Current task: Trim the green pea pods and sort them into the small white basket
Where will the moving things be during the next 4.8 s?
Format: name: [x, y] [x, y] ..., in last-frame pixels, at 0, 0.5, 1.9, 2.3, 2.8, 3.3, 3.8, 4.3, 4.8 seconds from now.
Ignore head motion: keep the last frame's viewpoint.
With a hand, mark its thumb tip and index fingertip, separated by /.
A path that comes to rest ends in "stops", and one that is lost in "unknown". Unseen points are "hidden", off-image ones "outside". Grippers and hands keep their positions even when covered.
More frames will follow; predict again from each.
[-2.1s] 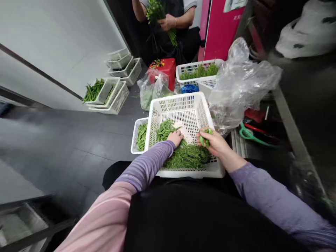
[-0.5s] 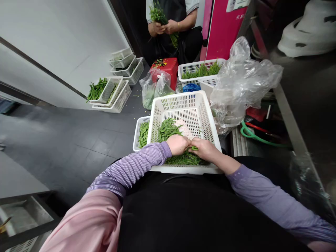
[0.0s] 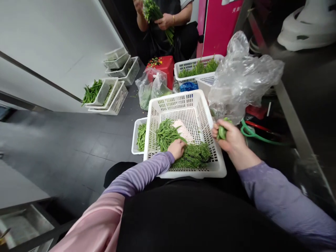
bunch of green pea pods: [223, 130] [202, 135] [197, 145] [197, 147] [204, 140] [202, 141] [213, 133] [196, 141] [197, 145]
green pea pod: [185, 146] [187, 138] [188, 147] [189, 146] [195, 141] [195, 140] hidden hidden hidden
left hand: [182, 151]/[186, 147] [184, 141]/[186, 139] [185, 149]/[181, 150] [186, 150]/[181, 153] [192, 151]/[192, 156] [192, 139]/[191, 143] [180, 144]/[182, 141] [185, 145]/[186, 142] [185, 148]/[186, 154]
right hand: [217, 120]/[219, 125] [193, 138]/[195, 137] [190, 150]/[189, 147] [189, 148]/[189, 145] [195, 140]/[192, 136] [190, 144]/[193, 144] [211, 125]/[214, 125] [189, 146]/[191, 145] [191, 149]/[191, 146]

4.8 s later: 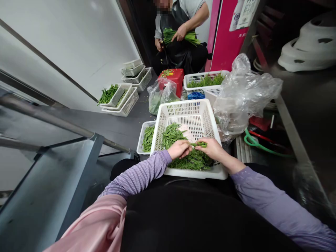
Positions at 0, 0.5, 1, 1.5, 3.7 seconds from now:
bunch of green pea pods: [201, 145] [212, 138] [209, 153] [206, 169] [203, 153]
green pea pod: [193, 144] [200, 141] [199, 148] [198, 163] hidden
left hand: [190, 146]/[190, 151] [185, 165]/[185, 164] [200, 156]/[199, 158] [201, 164]/[191, 166] [194, 153]/[193, 154]
right hand: [195, 147]/[196, 146] [203, 140]/[205, 138] unknown

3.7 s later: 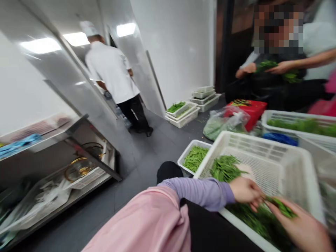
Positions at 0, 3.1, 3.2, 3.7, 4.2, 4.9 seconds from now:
bunch of green pea pods: [281, 207] [273, 205] [259, 202] [307, 195] [274, 202] [275, 201]
green pea pod: hidden hidden hidden hidden [245, 179] [255, 188]
left hand: [262, 197]/[261, 198] [248, 204]/[246, 204] [252, 198]/[250, 200] [233, 180]/[238, 179] [241, 181]/[238, 179] [252, 194]/[255, 194]
right hand: [267, 202]/[268, 198] [265, 205]/[257, 197] [258, 203]/[252, 200] [299, 181]/[297, 179] [261, 187]/[263, 187] [266, 188]/[266, 188]

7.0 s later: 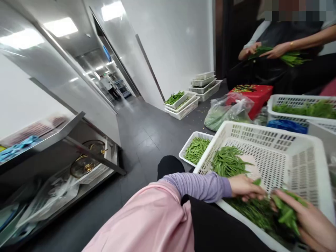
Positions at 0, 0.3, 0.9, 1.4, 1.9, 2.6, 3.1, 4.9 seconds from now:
bunch of green pea pods: [288, 210] [287, 207] [286, 202] [286, 193] [300, 199] [277, 201] [298, 198] hidden
left hand: [274, 200]/[259, 201] [249, 197]/[250, 194] [271, 190]/[276, 197] [267, 184]/[265, 189] [270, 189]/[273, 195] [259, 181]/[263, 187] [237, 194]/[238, 196] unknown

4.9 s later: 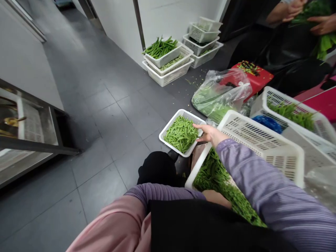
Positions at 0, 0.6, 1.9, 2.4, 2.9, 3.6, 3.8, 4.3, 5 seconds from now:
small handful of green pea pods: hidden hidden [251, 226] [261, 207] [255, 200] [234, 184] [235, 188] [240, 198] [264, 214]
right hand: [192, 125]/[196, 127] [224, 184]/[221, 182] [251, 229]/[254, 228] [254, 216]/[248, 202] [264, 194]/[257, 191] [235, 187]/[235, 187] [229, 187]/[228, 186] [246, 205]/[244, 199] [263, 213]/[262, 197]

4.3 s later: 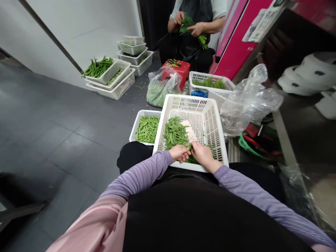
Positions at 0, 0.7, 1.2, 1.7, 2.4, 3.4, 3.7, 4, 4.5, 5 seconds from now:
small handful of green pea pods: [190, 148] [198, 146] [196, 149] [210, 141] [192, 146] [192, 142] [195, 151] [195, 147] [198, 149] [202, 135]
green pea pod: hidden [190, 149] [189, 148] [201, 140] hidden hidden hidden hidden hidden hidden
left hand: [189, 148]/[191, 154] [185, 151]/[185, 155] [186, 150]/[187, 153] [180, 151]/[184, 146] [189, 151]/[188, 156] [184, 151]/[180, 153] [192, 153]/[191, 156] [187, 151]/[185, 153] [186, 153]/[187, 152] [181, 152]/[181, 154]
right hand: [194, 149]/[193, 147] [196, 146]/[194, 137] [191, 150]/[190, 149] [203, 138]/[205, 138] [189, 152]/[189, 155] [188, 145]/[191, 144] [189, 147]/[194, 148] [189, 150]/[195, 149] [192, 154]/[195, 154] [198, 130]/[197, 133]

